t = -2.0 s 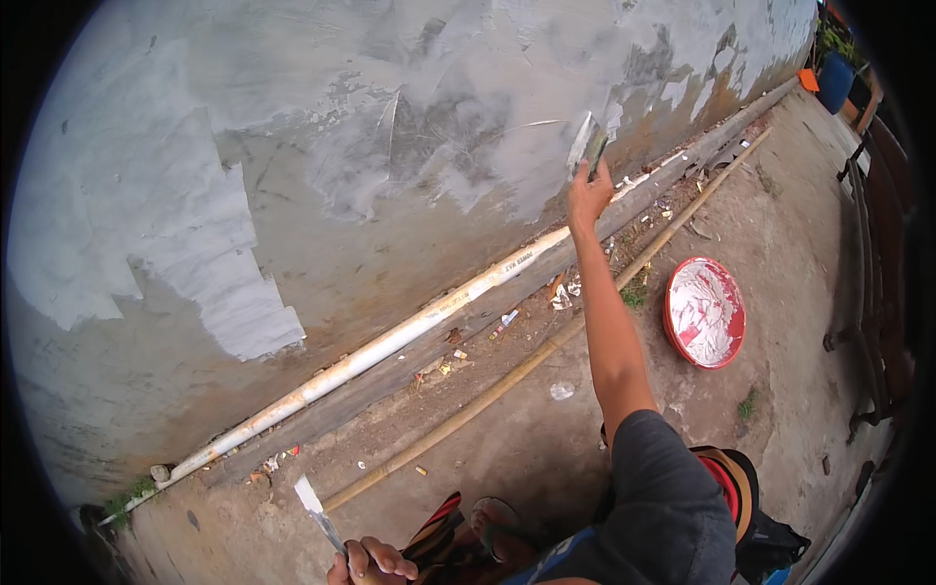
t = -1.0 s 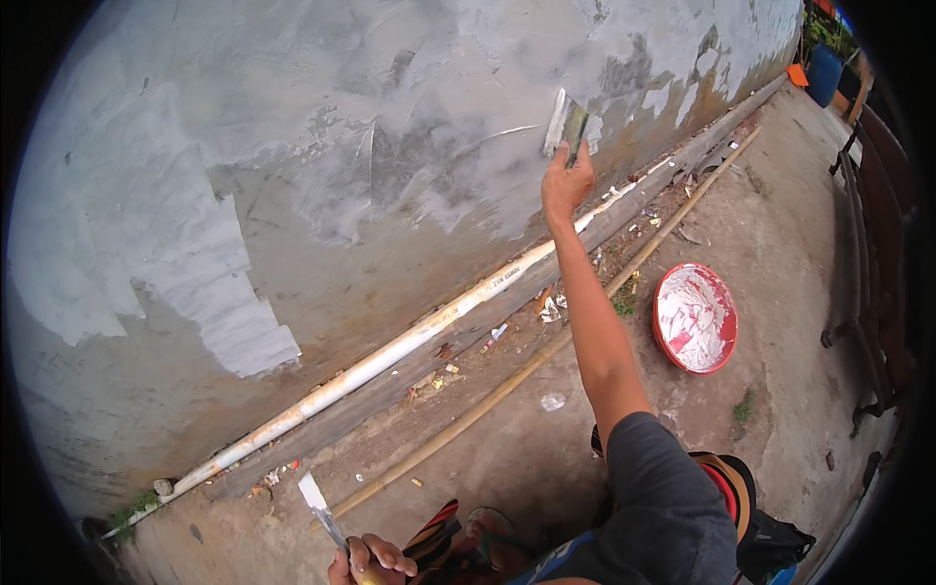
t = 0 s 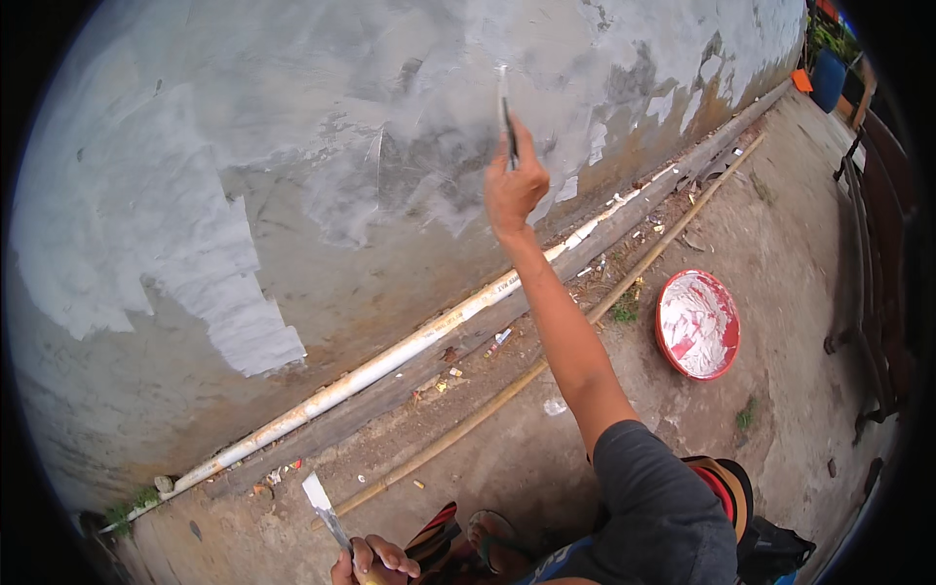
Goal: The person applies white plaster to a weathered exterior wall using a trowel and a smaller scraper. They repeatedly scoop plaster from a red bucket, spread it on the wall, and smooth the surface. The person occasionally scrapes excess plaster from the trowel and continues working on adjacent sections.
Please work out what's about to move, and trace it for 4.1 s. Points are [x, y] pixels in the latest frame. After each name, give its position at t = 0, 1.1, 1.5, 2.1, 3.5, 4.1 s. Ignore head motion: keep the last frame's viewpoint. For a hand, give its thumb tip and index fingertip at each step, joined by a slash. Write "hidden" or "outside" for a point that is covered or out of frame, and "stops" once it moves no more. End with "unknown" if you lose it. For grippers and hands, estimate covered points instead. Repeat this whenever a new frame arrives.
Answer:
wide rectangular plastering trowel with green grip: [507, 117] [572, 195] [558, 157] [584, 204] [443, 210] [456, 225]
small putty knife with yellow handle: [335, 526] [326, 517] [322, 513] [316, 516] [308, 522] [303, 520]
left hand: [345, 551]/[371, 569] [337, 540]/[362, 558] [331, 537]/[355, 558] [327, 540]/[348, 558] [314, 545]/[339, 564] [306, 542]/[328, 563]
right hand: [505, 136]/[512, 113] [571, 210]/[573, 205] [550, 173]/[560, 164] [577, 218]/[583, 213] [453, 232]/[468, 210] [434, 250]/[462, 227]

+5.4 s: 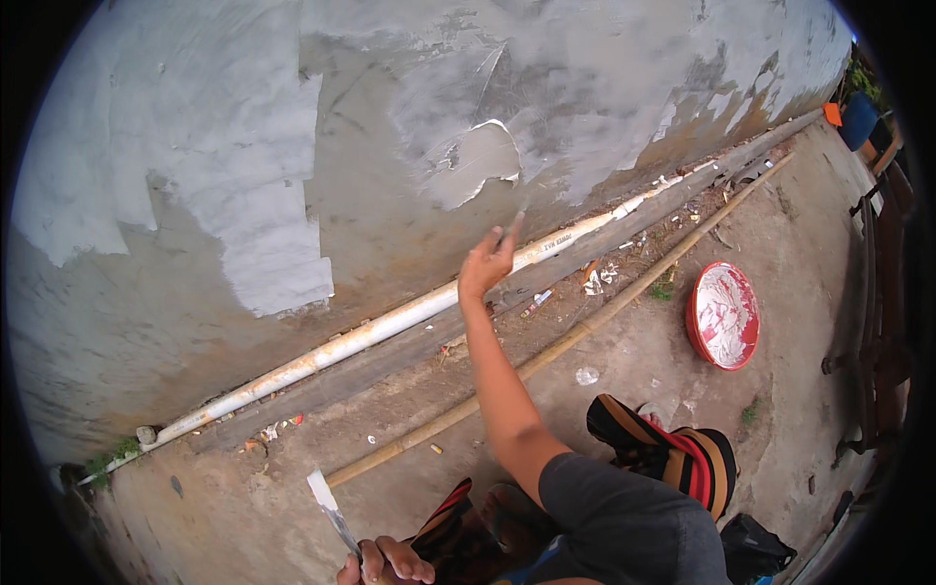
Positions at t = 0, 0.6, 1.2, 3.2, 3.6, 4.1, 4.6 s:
wide rectangular plastering trowel with green grip: [513, 222] [455, 239] [531, 224] [518, 227] [480, 203] [516, 245] [447, 244]
small putty knife with yellow handle: [339, 524] [349, 506] [370, 542] [365, 553] [348, 541] [344, 533] [345, 532]
left hand: [347, 552]/[380, 578] [360, 540]/[388, 565] [383, 574]/outside [376, 584]/outside [358, 571]/outside [354, 565]/outside [355, 564]/outside
right hand: [489, 230]/[511, 216] [437, 263]/[462, 233] [524, 234]/[548, 232] [492, 275]/[494, 247] [456, 246]/[471, 211] [512, 269]/[521, 243] [457, 271]/[450, 235]

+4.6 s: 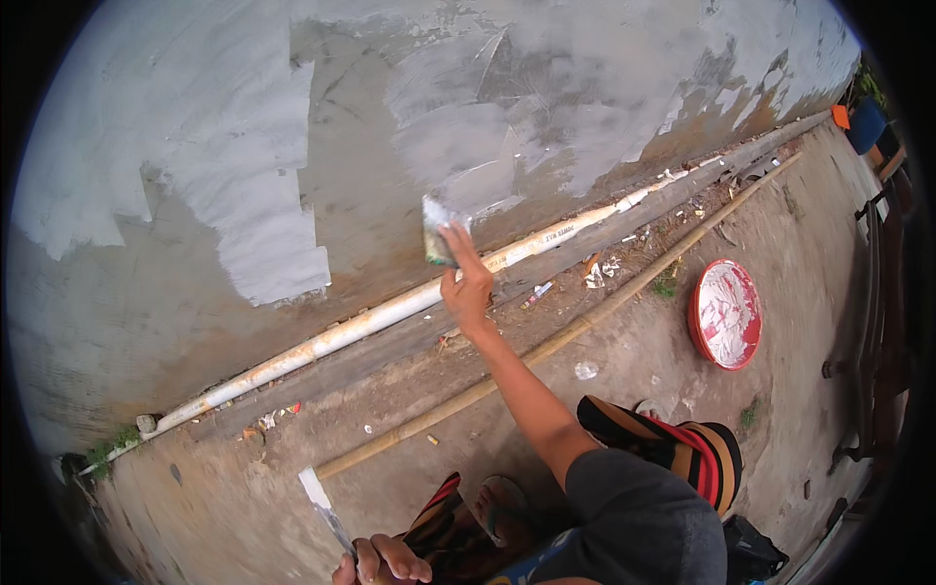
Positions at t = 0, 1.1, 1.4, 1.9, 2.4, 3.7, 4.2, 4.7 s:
wide rectangular plastering trowel with green grip: [445, 233] [479, 263] [583, 208] [508, 212] [581, 177] [536, 178] [591, 189] [530, 149]
small putty knife with yellow handle: [333, 524] [345, 502] [347, 509] [356, 503] [368, 487] [364, 503] [366, 507] [357, 527]
left hand: [343, 556]/[377, 579] [355, 535]/[387, 560] [359, 542]/[391, 567] [366, 537]/[398, 561] [379, 523]/[409, 548] [372, 538]/[407, 561] [378, 546]/[409, 572] [370, 562]/outside
right hand: [455, 261]/[447, 224] [483, 285]/[494, 256] [575, 230]/[595, 217] [501, 244]/[510, 207] [565, 207]/[580, 182] [515, 208]/[539, 177] [573, 214]/[587, 198] [513, 186]/[531, 151]

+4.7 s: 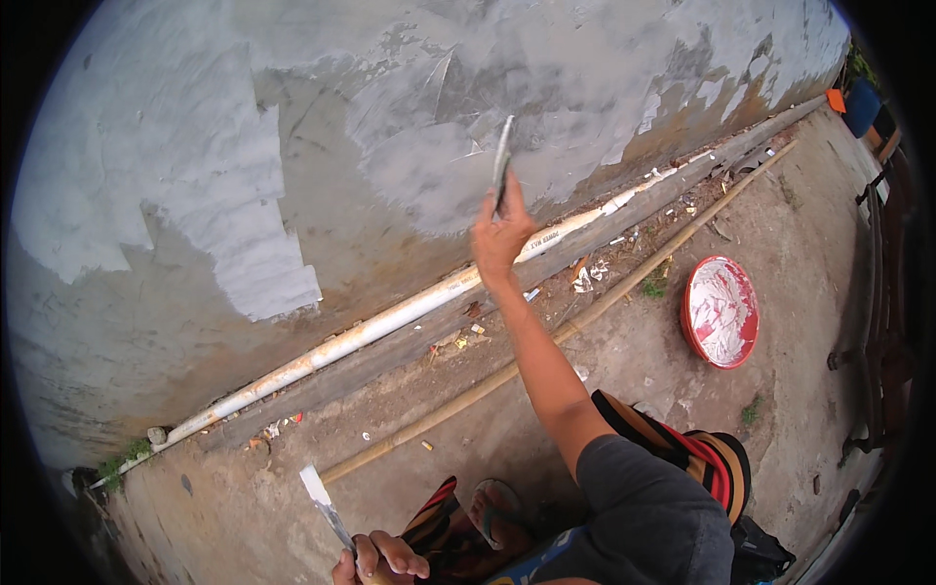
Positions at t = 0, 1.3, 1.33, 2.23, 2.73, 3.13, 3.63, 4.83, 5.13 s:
wide rectangular plastering trowel with green grip: [502, 161] [532, 147] [525, 149] [418, 137] [456, 89] [320, 100] [343, 248] [390, 411] [411, 409]
small putty knife with yellow handle: [333, 519] [325, 532] [324, 532] [330, 530] [331, 531] [334, 525] [327, 537] [349, 435] [365, 425]
left hand: [343, 551]/[374, 575] [337, 564]/outside [336, 565]/outside [338, 560]/[370, 579] [339, 560]/[367, 580] [339, 554]/[363, 573] [329, 567]/outside [375, 437]/[392, 422] [391, 436]/[402, 421]
right hand: [487, 198]/[502, 163] [528, 175]/[544, 158] [521, 173]/[535, 155] [419, 171]/[421, 139] [454, 122]/[465, 103] [339, 144]/[320, 127] [361, 272]/[344, 266] [419, 448]/[408, 436] [432, 448]/[416, 441]

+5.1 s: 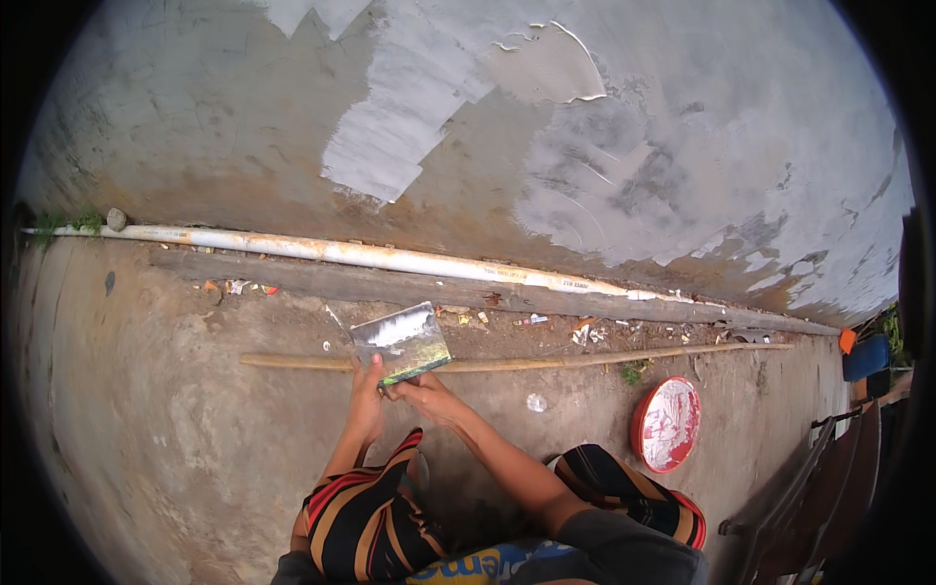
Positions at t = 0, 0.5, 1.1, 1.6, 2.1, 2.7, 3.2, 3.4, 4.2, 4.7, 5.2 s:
wide rectangular plastering trowel with green grip: [401, 344] [357, 333] [372, 344] [380, 358] [371, 346] [364, 342] [376, 347] [365, 337] [373, 349] [387, 360] [377, 369]
small putty knife with yellow handle: [345, 333] [465, 302] [444, 334] [406, 342] [424, 345] [409, 323] [385, 330] [396, 344] [409, 343] [396, 334] [412, 343]
left hand: [371, 355]/[381, 350] [353, 354]/[352, 338] [363, 366]/[367, 355] [375, 370]/[375, 358] [364, 363]/[365, 354] [364, 360]/[367, 354] [372, 363]/[373, 355] [362, 354]/[368, 347] [364, 362]/[367, 353] [378, 370]/[378, 360] [365, 370]/[360, 354]
right hand: [393, 389]/[380, 375] [483, 322]/[479, 320] [461, 344]/[464, 334] [428, 356]/[426, 347] [442, 354]/[448, 345] [426, 343]/[428, 343] [409, 350]/[410, 350] [419, 359]/[421, 354] [431, 357]/[435, 348] [419, 345]/[422, 344] [428, 340]/[425, 363]

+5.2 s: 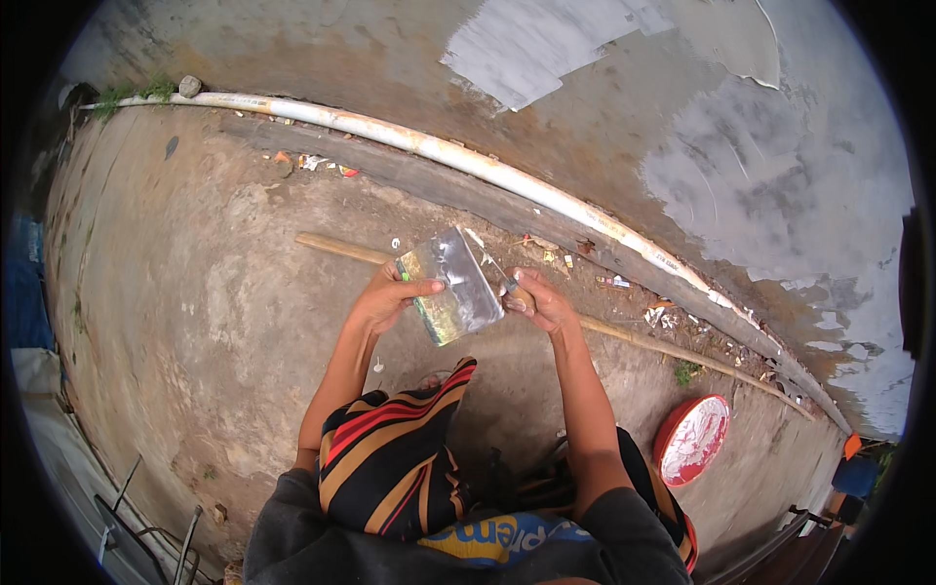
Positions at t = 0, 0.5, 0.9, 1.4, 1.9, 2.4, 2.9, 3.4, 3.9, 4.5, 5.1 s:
wide rectangular plastering trowel with green grip: [450, 285] [452, 277] [430, 261] [436, 265] [415, 256] [442, 306] [470, 308] [456, 303] [441, 289] [435, 294] [442, 290]
small putty knife with yellow handle: [496, 268] [482, 258] [489, 288] [496, 241] [479, 290] [537, 303] [502, 333] [530, 306] [494, 277] [669, 115] [625, 159]
left hand: [437, 282]/[435, 263] [440, 253]/[453, 256] [418, 241]/[432, 242] [431, 246]/[438, 252] [408, 238]/[418, 243] [464, 281]/[449, 279] [489, 286]/[475, 280] [468, 274]/[461, 280] [439, 254]/[442, 255] [426, 271]/[433, 277] [427, 273]/[434, 268]
right hand: [515, 269]/[502, 292] [500, 270]/[489, 289] [507, 296]/[507, 307] [507, 274]/[508, 250] [516, 301]/[502, 283] [554, 297]/[566, 306] [515, 327]/[526, 331] [544, 306]/[549, 313] [516, 290]/[506, 289] [662, 169]/[674, 128] [602, 192]/[622, 163]

